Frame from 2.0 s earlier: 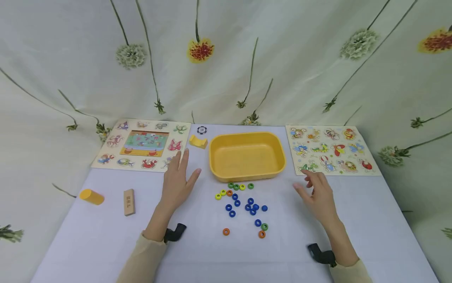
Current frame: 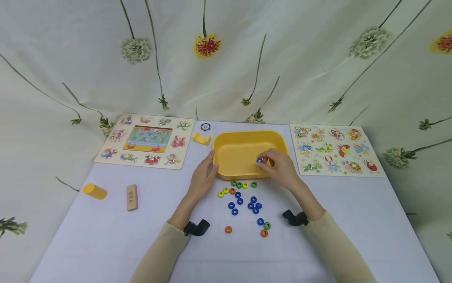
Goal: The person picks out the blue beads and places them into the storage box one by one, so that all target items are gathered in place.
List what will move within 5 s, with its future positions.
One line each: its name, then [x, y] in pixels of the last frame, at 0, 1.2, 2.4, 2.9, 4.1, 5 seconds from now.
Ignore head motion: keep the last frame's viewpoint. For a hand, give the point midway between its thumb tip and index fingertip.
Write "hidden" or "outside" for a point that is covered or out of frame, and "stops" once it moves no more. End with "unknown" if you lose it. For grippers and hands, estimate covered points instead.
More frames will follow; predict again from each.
blue bead: [260, 160] [239, 156] stops
blue bead: [258, 205] [258, 205] [259, 206] [267, 173] [244, 156] [244, 156]
right hand: [248, 163] [258, 168] [249, 207] [256, 175] [241, 151] [246, 196]

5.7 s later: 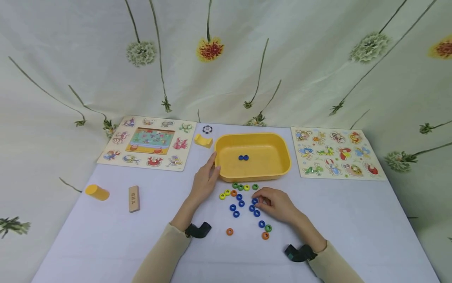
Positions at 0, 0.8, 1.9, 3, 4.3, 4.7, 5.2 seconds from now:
blue bead: [255, 201] [253, 153] [251, 157] stops
blue bead: [256, 213] [256, 213] [256, 213] [261, 197] [255, 156] stops
right hand: [245, 200] [243, 154] [256, 189] [250, 197] [249, 165] [243, 199] [240, 207]

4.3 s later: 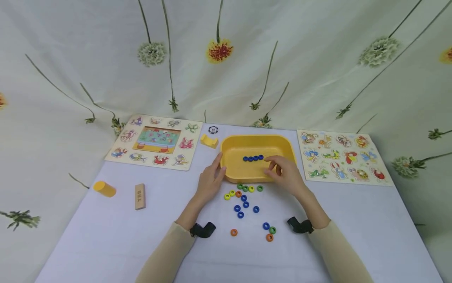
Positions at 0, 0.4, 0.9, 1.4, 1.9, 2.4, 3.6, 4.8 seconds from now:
blue bead: [256, 209] [256, 209] [256, 209] [257, 201] [249, 165] stops
blue bead: [246, 204] [246, 204] [246, 204] [246, 204] [246, 204] [246, 204] [247, 204] [254, 160]
right hand: [254, 166] [248, 200] [245, 208] [246, 201] [238, 166] [236, 163] [238, 202] [244, 162]

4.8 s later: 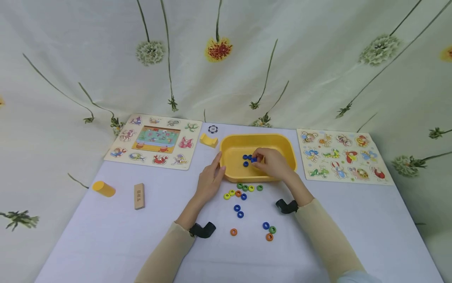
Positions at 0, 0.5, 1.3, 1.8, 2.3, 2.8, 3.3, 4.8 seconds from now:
blue bead: [244, 197] [244, 197] [244, 197] [244, 197] [244, 197] [260, 160] [256, 160] [256, 161]
right hand: [243, 162] [241, 162] [240, 190] [235, 195] [234, 198] [249, 163] [246, 161] [232, 210]

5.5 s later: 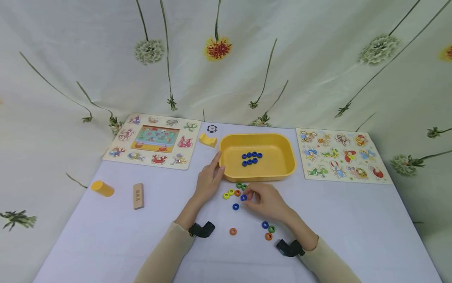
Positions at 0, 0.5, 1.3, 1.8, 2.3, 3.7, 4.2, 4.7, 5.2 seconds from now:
blue bead: [244, 198] [264, 156] [260, 160] stops
blue bead: [236, 207] [236, 207] [236, 207] [236, 207] [236, 207] [246, 163] [246, 167] stops
right hand: [235, 198] [254, 157] [258, 156] [246, 180] [226, 203] [237, 165] [239, 163] [258, 175] [252, 202]

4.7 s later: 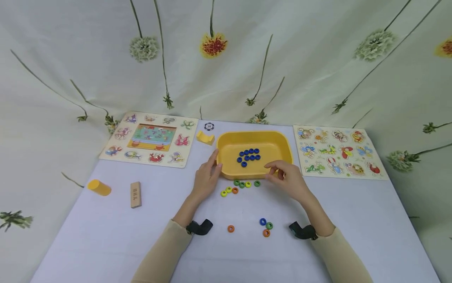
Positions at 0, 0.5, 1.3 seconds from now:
right hand: [255, 172] [249, 200] [252, 215]

